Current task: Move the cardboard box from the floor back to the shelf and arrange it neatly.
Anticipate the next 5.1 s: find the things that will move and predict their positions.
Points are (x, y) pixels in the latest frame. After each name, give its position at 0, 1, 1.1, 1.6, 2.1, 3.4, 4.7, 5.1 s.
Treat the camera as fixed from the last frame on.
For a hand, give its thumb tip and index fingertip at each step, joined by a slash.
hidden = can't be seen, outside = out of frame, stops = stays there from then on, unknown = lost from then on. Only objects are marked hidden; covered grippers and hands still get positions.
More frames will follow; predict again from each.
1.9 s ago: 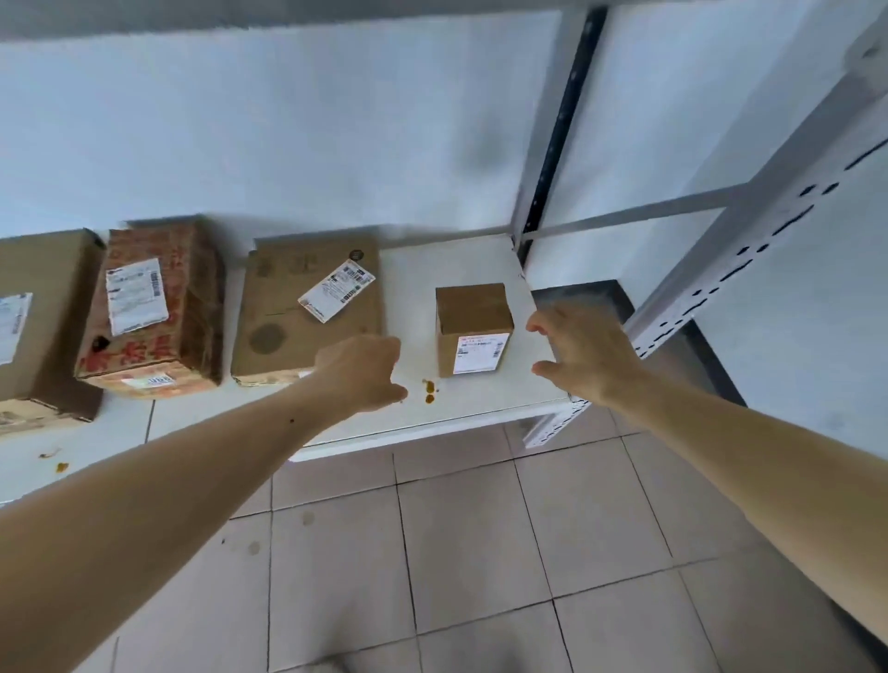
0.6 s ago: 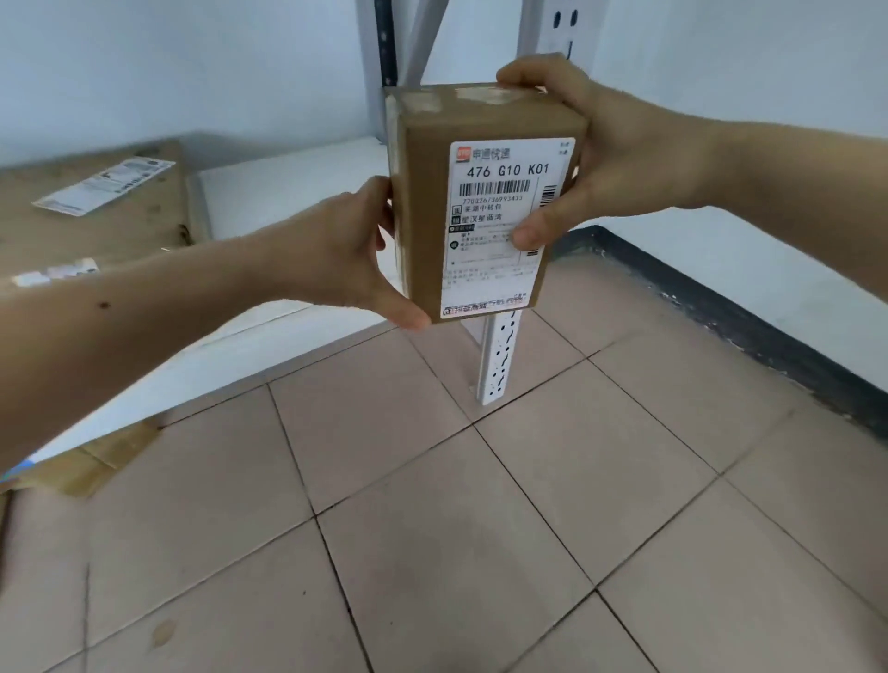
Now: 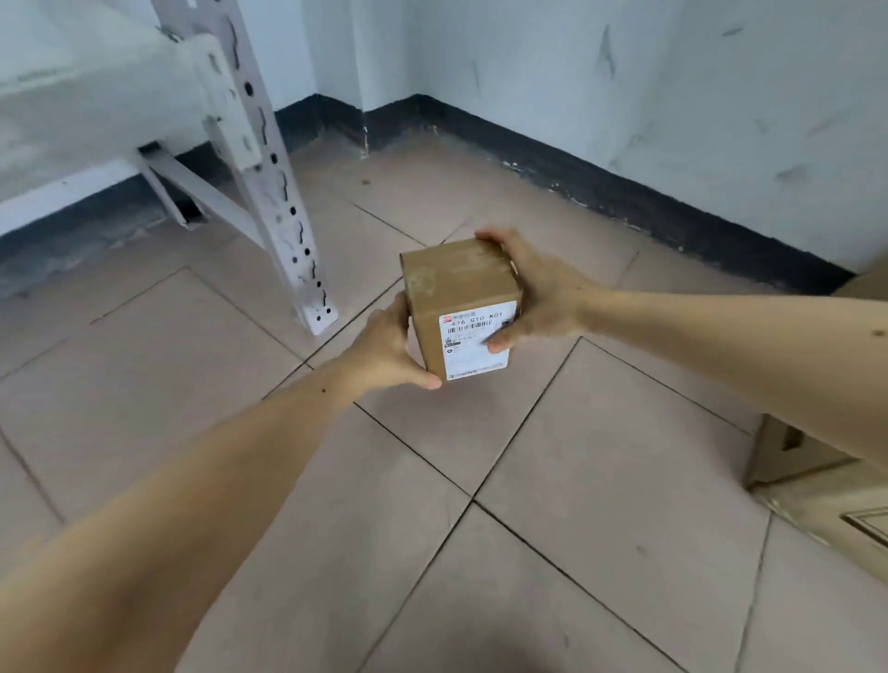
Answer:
small brown cardboard box: (462, 309) (435, 292) stops
flat square cardboard box labeled 6035: outside outside outside outside outside outside (613, 444) (607, 399)
left hand: (444, 390)/(426, 310) (375, 373)/(365, 325) (358, 378)/(350, 336) outside unknown
right hand: (492, 351)/(480, 240) (500, 341)/(499, 257) (519, 337)/(521, 291) (72, 112)/(89, 103) unknown

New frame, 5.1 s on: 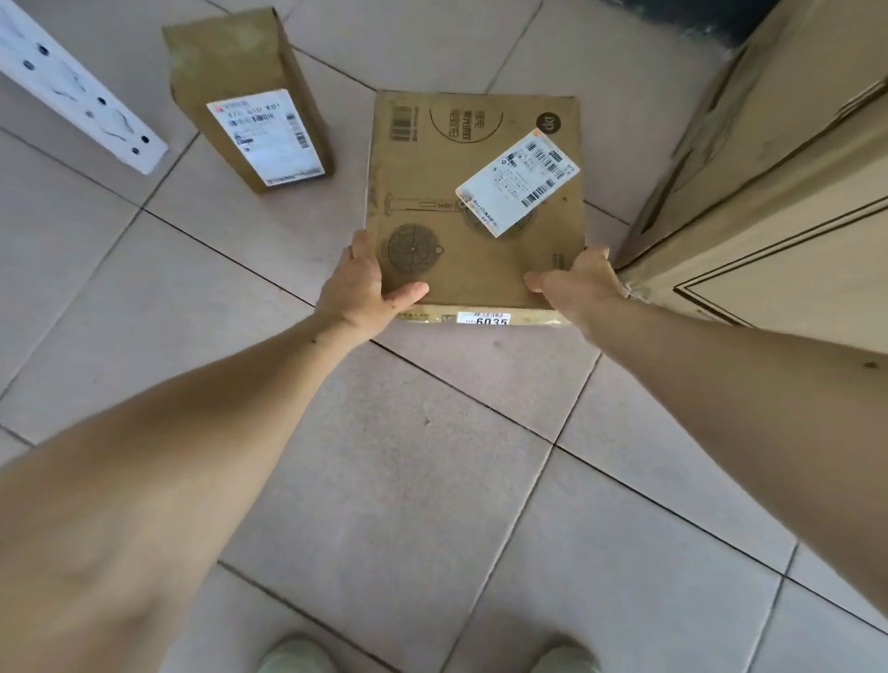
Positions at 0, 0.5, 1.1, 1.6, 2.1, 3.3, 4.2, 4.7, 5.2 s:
flat square cardboard box labeled 6035: (476, 205) (476, 213) (479, 225) stops
left hand: (433, 287)/(379, 246) (411, 306)/(370, 287) (10, 268)/outside unknown
right hand: (529, 272)/(579, 257) (539, 283)/(593, 249) (369, 124)/(365, 139) unknown

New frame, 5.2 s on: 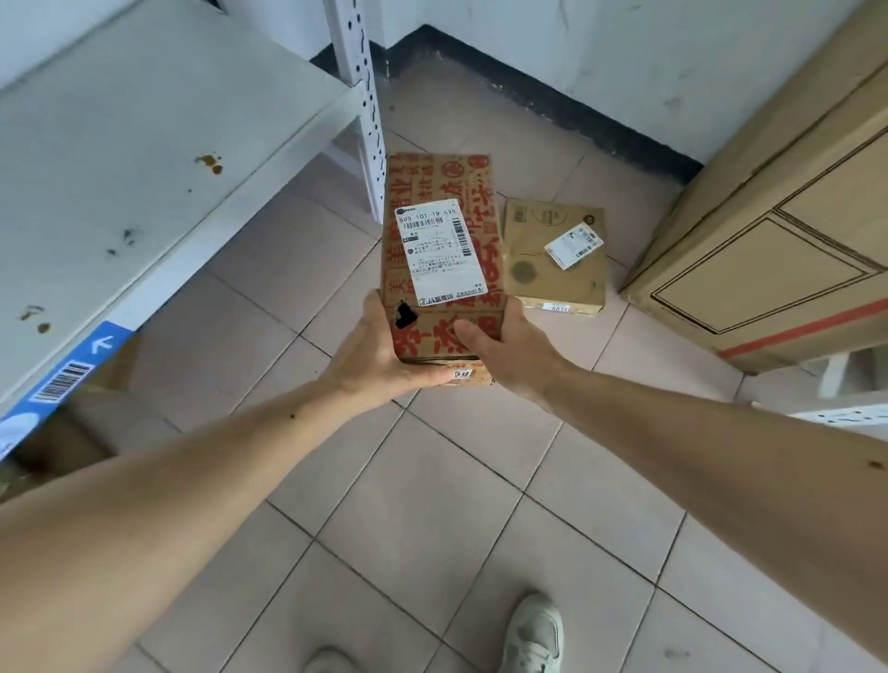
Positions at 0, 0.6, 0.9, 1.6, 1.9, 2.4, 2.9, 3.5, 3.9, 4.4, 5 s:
cardboard box with red printed characters: (441, 264) (472, 300) (459, 304) (460, 305) (470, 317) stops
left hand: (465, 373)/(418, 284) (497, 364)/(458, 311) (484, 360)/(448, 320) (482, 365)/(452, 343) (458, 348)/(433, 322) (367, 289)/(339, 271) (62, 399)/(28, 368) outside outside outside outside
right hand: (457, 315)/(484, 303) (494, 328)/(513, 318) (479, 331)/(496, 320) (492, 346)/(507, 327) (512, 329)/(518, 309) (445, 234)/(440, 220) (185, 311)/(176, 275) outside outside outside outside

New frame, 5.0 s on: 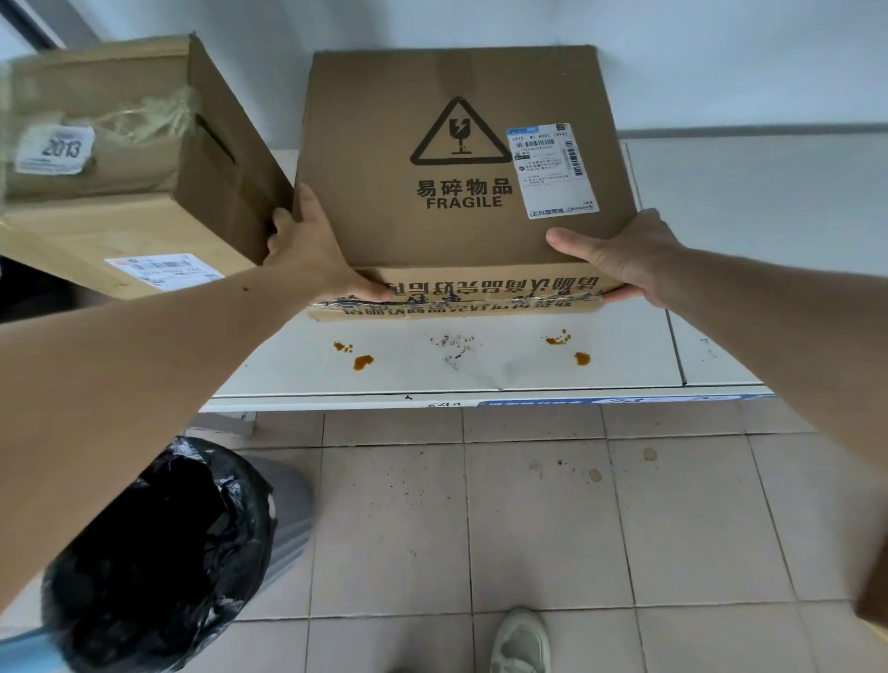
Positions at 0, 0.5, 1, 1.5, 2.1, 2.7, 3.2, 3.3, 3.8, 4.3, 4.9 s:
large cardboard box marked FRAGILE: (462, 178) (558, 176) outside outside outside outside outside outside outside stops
left hand: (393, 298)/(301, 180) (456, 304)/(365, 187) (717, 438)/(681, 283) outside outside outside outside outside outside outside outside
right hand: (543, 237)/(609, 230) (648, 265)/(722, 260) outside outside outside outside outside outside outside outside outside

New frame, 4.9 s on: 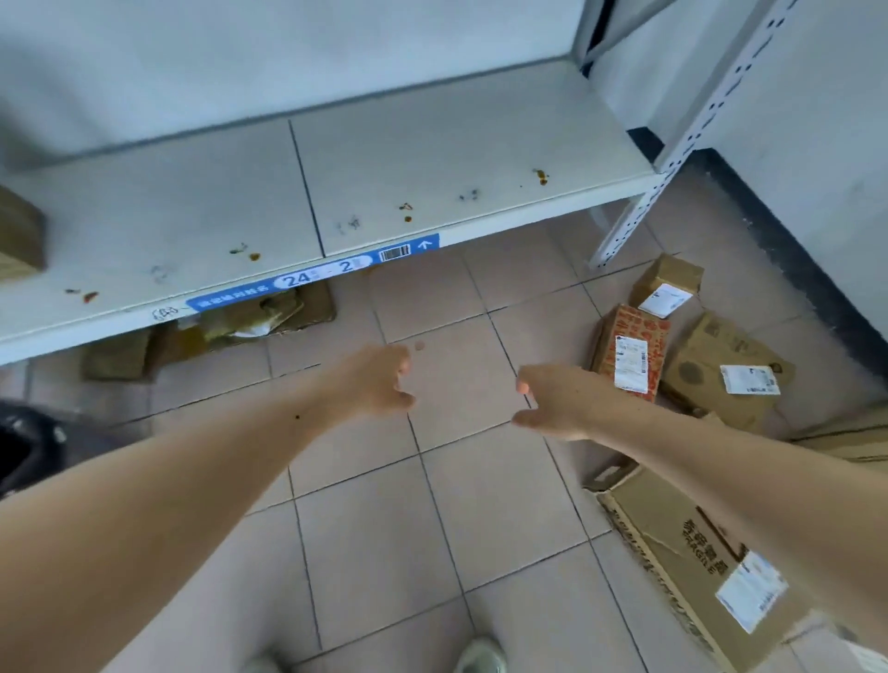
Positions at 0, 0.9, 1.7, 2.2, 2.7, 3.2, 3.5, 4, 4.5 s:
tall taped cardboard box labeled 2013: (19, 233) (19, 233) (19, 233) outside (55, 192) (202, 204) (323, 246) (487, 339) (547, 374)
left hand: (409, 398)/(404, 371) outside outside outside outside (48, 255)/(33, 206) (193, 298)/(187, 244) (397, 389)/(397, 340) (484, 404)/(483, 359)
right hand: (512, 412)/(518, 386) outside/(1, 344) outside outside outside (23, 225)/(116, 143) (191, 287)/(298, 212) (452, 398)/(552, 332) (544, 419)/(621, 374)

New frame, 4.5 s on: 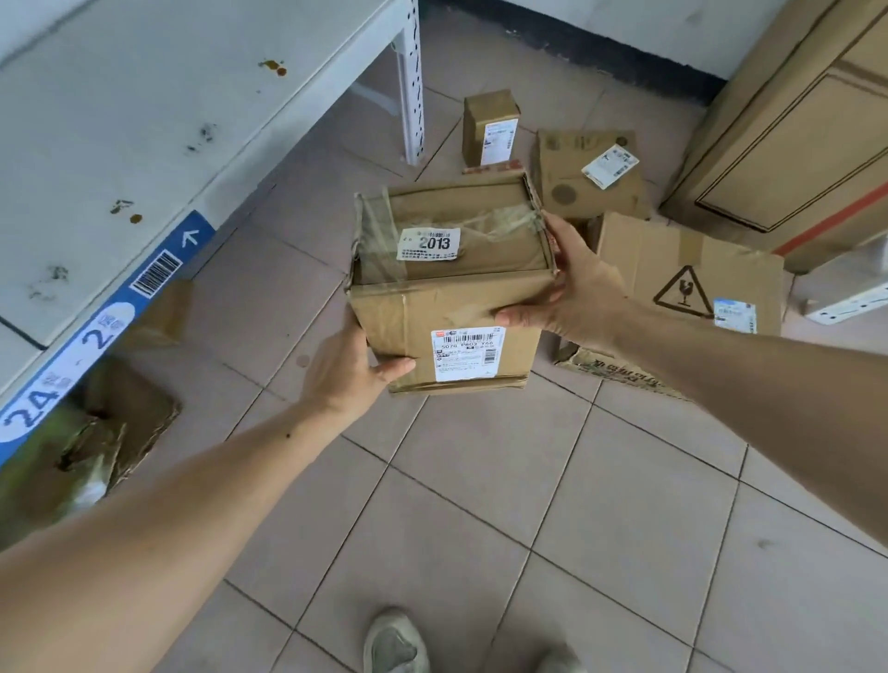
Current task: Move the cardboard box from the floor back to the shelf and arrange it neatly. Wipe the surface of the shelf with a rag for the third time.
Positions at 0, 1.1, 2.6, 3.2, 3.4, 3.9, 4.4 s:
tall taped cardboard box labeled 2013: (452, 282) (493, 335) (462, 360) (462, 360) (462, 360) hidden hidden
left hand: (412, 362)/(372, 316) (465, 401)/(441, 364) (118, 449)/(113, 423) outside outside unknown
right hand: (490, 323)/(530, 210) (534, 387)/(551, 314) (229, 357)/(211, 339) outside outside unknown

